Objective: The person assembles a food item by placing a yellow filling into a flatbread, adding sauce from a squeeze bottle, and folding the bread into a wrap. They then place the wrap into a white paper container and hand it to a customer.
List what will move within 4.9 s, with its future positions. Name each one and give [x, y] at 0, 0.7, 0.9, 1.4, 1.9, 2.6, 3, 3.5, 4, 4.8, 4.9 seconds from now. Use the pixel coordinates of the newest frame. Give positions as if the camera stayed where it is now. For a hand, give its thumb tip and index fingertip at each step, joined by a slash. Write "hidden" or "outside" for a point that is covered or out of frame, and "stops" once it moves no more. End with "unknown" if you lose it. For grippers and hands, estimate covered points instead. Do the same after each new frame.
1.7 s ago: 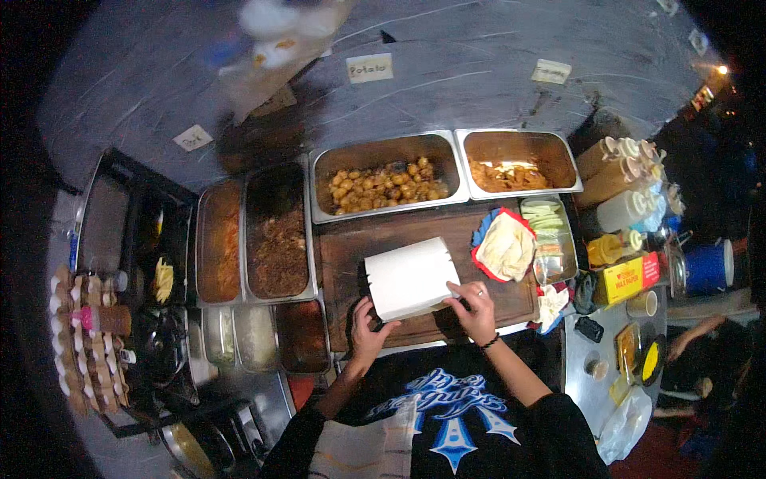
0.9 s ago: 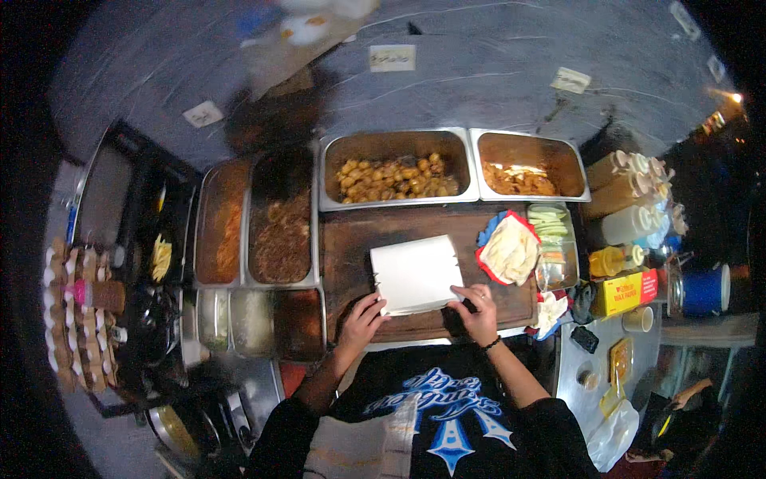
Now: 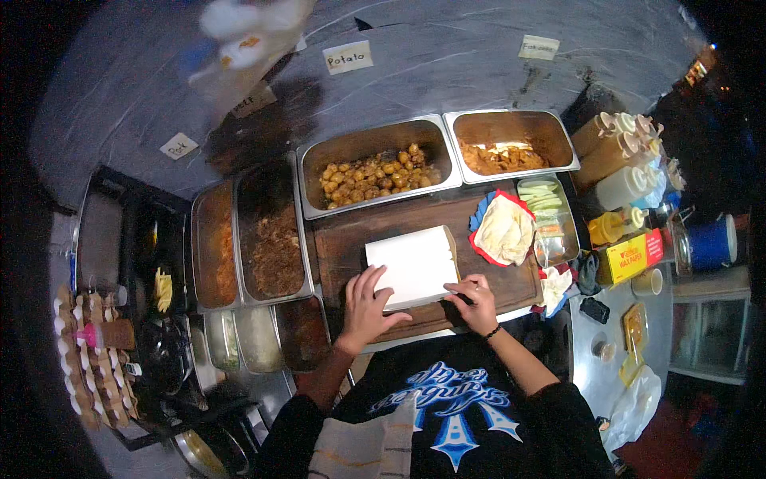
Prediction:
white paper takeout box: [412, 267] [410, 262] [413, 260] [411, 263] [409, 262] [408, 264] [413, 266] [424, 268] [421, 271] [429, 268] [428, 269]
left hand: [408, 317]/[394, 283] [419, 299]/[426, 261] [420, 295]/[425, 255] [417, 303]/[429, 272] [415, 301]/[431, 270] [410, 308]/[418, 283] [419, 312]/[423, 282] [427, 289]/[417, 253] [446, 287]/[447, 246] [452, 286]/[452, 245] unknown
right hand: [449, 297]/[448, 286] [445, 257]/[443, 237] [446, 257]/[444, 237] [453, 284]/[449, 266] [451, 290]/[450, 279] [451, 299]/[449, 284] [453, 297]/[451, 282] [465, 259]/[459, 244] [455, 288]/[458, 282] [456, 279]/[460, 283] [456, 279]/[460, 283]

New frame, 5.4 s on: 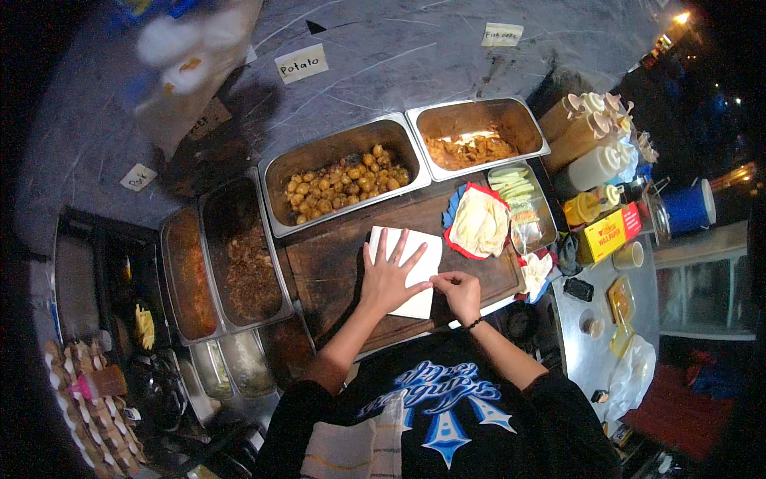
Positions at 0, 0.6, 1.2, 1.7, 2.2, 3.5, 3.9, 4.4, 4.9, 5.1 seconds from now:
white paper takeout box: [403, 272] [401, 270] [395, 273] [396, 274] [394, 275] [403, 299] stops
right hand: [436, 278]/[439, 279] [433, 281]/[437, 282] [423, 243]/[416, 231] [415, 239]/[408, 230] [414, 240]/[407, 233] [442, 289]/[449, 285] [437, 291]/[451, 283] stops

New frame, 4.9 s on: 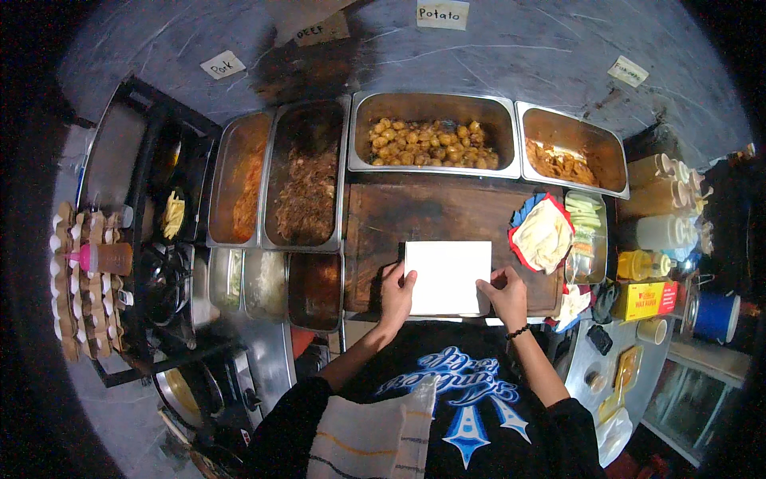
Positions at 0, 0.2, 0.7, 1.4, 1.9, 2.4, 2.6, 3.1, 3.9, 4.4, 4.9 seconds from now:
white paper takeout box: [448, 278] [448, 279] [450, 276] [456, 285] [455, 285] [451, 284] [454, 283] [462, 280] [614, 398] [618, 416] [612, 414]
left hand: [416, 274]/[410, 260] [416, 272]/[410, 260] [438, 287]/[409, 260] [469, 302]/[466, 249] [467, 299]/[470, 251] [469, 298]/[471, 250] [464, 287]/[462, 240] [441, 283]/[419, 248] [624, 379]/[629, 350] [623, 392]/[624, 382] [614, 391]/[617, 383]
right hand: [481, 282]/[496, 281] [481, 283]/[496, 282] [485, 275]/[497, 271] [493, 281]/[496, 274] [482, 286]/[486, 283] [483, 275]/[486, 271] [485, 274]/[486, 271] [488, 273]/[485, 269] [614, 407]/[619, 393] [612, 426]/[613, 411] [601, 423]/[606, 409]

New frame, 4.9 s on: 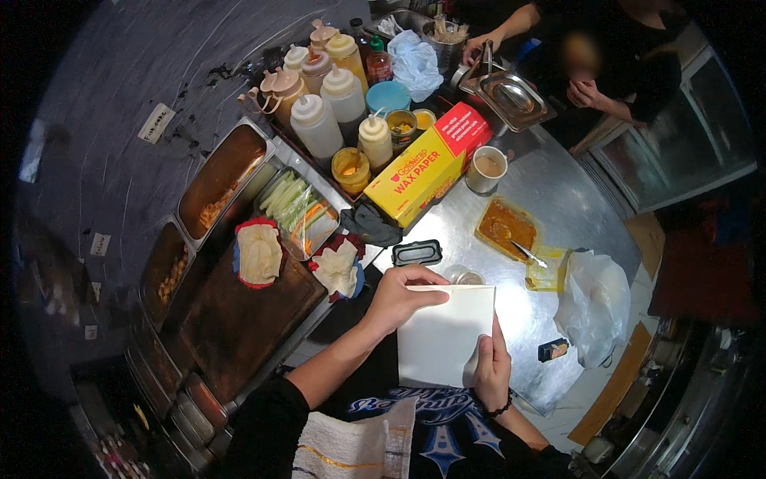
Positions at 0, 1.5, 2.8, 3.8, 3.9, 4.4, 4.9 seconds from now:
white paper takeout box: [446, 335] [405, 310] [567, 205] [577, 219] stops
left hand: [445, 299]/[445, 286] [357, 250]/[367, 246] [398, 260]/[397, 248] [407, 313]/[411, 298] [408, 325]/[413, 307] [446, 295]/[458, 273] [473, 280]/[491, 260]
right hand: [486, 337]/[491, 310] [432, 304]/[436, 279] [577, 215]/[580, 217] [532, 333]/[541, 326] [496, 362]/[504, 356] [396, 440]/[406, 439] [372, 434]/[383, 434]

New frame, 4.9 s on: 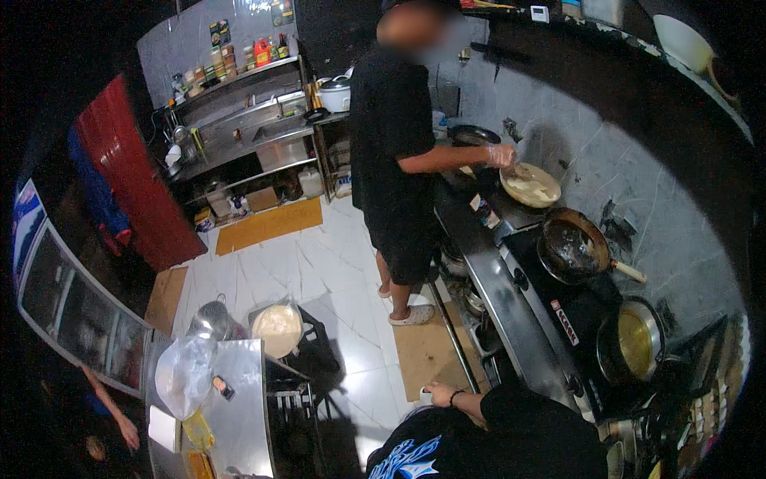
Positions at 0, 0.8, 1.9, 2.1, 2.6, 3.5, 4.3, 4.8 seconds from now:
left hand: [245, 476]/[226, 474] [370, 457]/[353, 458] outside [329, 476]/[322, 477] outside [217, 390]/[209, 384] [251, 416]/[240, 417] [257, 426]/[249, 426]
right hand: [430, 399]/[423, 391] [441, 354]/[442, 354] [412, 361]/[410, 359] [402, 369]/[399, 366] [371, 401]/[368, 394] [238, 373]/[235, 371] [222, 384]/[219, 385] [238, 386]/[231, 386]

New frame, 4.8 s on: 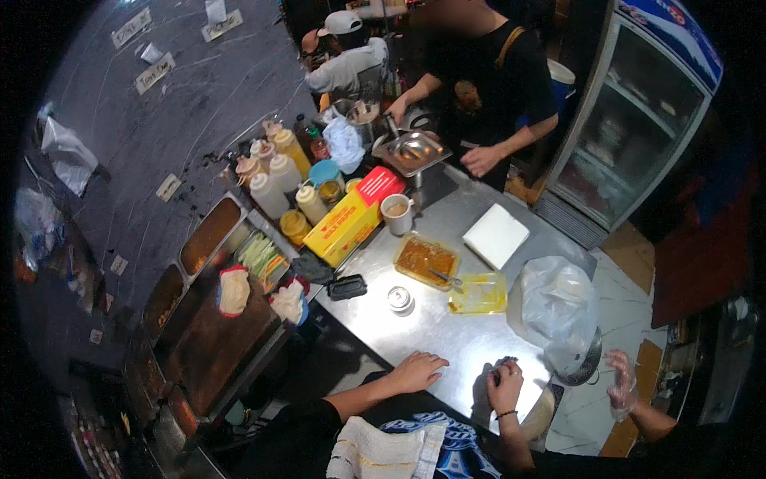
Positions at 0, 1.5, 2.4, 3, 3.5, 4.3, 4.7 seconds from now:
black plastic device: [347, 287] [373, 433] outside outside outside outside outside
left hand: [437, 377]/[444, 366] [378, 436]/[383, 429] [363, 474]/[361, 467] [332, 456]/[336, 447] outside outside outside
right hand: [492, 378]/[498, 370] [383, 437]/[389, 432] [370, 476]/[367, 471] [381, 474]/[380, 471] outside outside outside

